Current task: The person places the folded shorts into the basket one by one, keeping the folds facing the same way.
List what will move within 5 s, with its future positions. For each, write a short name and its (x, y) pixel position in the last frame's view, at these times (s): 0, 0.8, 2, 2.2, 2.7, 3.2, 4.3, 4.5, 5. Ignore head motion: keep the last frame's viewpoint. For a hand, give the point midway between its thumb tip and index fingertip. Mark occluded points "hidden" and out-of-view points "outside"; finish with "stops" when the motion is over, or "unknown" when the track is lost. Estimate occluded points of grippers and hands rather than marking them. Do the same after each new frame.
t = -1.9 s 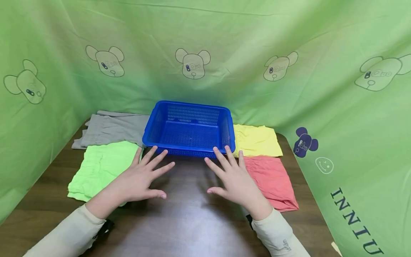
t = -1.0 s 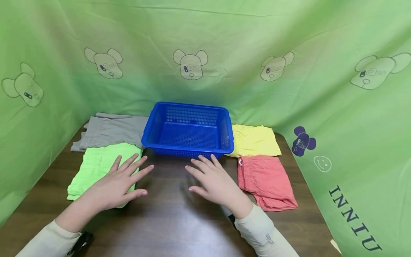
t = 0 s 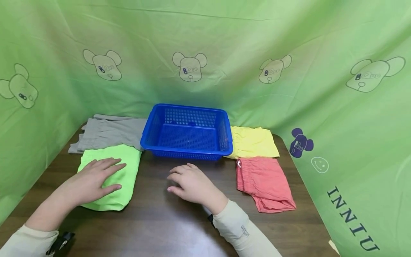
neon green folded shorts: (105, 176) (105, 176) (105, 176) (105, 176) (105, 177) (105, 178) (115, 182) (117, 183) (122, 186)
left hand: (125, 178) (107, 177) (105, 180) (104, 180) (105, 181) (106, 183) (116, 187) (118, 188) (124, 190)
right hand: (170, 186) (145, 188) (120, 185) (121, 185) (123, 186) (123, 188) (133, 193) (136, 194) (141, 197)

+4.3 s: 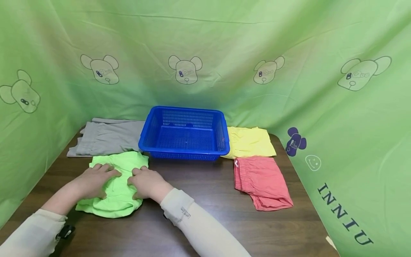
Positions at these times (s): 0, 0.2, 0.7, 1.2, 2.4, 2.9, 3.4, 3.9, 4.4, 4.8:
neon green folded shorts: (114, 183) (116, 184) (121, 187) (127, 189) (144, 191) (151, 191) (158, 191) (166, 191) (173, 190) (178, 190)
left hand: (115, 189) (117, 190) (123, 191) (129, 193) (145, 193) (151, 194) (158, 194) (166, 194) (174, 193) (179, 193)
right hand: (132, 194) (135, 195) (140, 198) (146, 200) (163, 201) (169, 202) (177, 202) (184, 201) (192, 201) (196, 201)

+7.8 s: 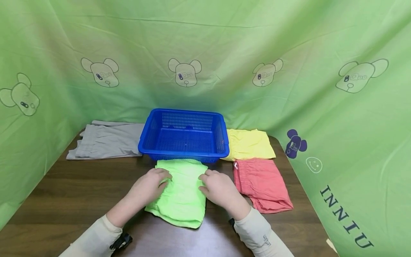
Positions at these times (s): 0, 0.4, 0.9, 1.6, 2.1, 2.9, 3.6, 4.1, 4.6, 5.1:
left hand: (172, 183) (171, 179) (162, 173) (164, 184) (163, 182) (160, 180) (163, 183) (164, 179) stops
right hand: (203, 186) (208, 182) (209, 179) (209, 190) (207, 190) (203, 186) (202, 184) stops

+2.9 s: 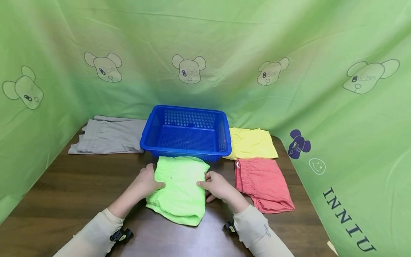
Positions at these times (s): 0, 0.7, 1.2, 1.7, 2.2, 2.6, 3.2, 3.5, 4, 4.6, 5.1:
right hand: (204, 184) (203, 183) (203, 181) (202, 180) (203, 181) (202, 182) (201, 182) (202, 180) (203, 177) (204, 175) (206, 174)

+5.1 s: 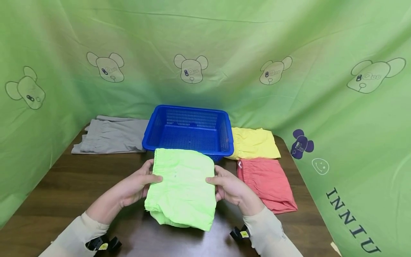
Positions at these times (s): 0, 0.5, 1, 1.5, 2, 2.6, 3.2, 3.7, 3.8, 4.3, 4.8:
neon green folded shorts: (182, 188) (184, 178) (185, 169) (187, 161) (189, 154) (189, 144) (190, 136) (189, 133) stops
left hand: (165, 169) (165, 158) (167, 149) (169, 140) (171, 135) (172, 130) (174, 122) (174, 119) stops
right hand: (209, 175) (212, 166) (213, 158) (216, 150) (218, 144) (216, 135) (215, 128) (215, 125) stops

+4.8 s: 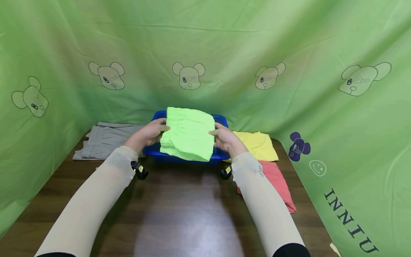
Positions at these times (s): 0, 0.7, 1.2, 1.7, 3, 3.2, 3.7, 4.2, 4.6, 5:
left hand: (173, 122) (176, 123) (173, 123) (173, 124) (174, 127) (174, 128) (174, 130) (174, 131) stops
right hand: (212, 126) (212, 128) (213, 126) (213, 127) (213, 132) (212, 133) (212, 135) (211, 137) stops

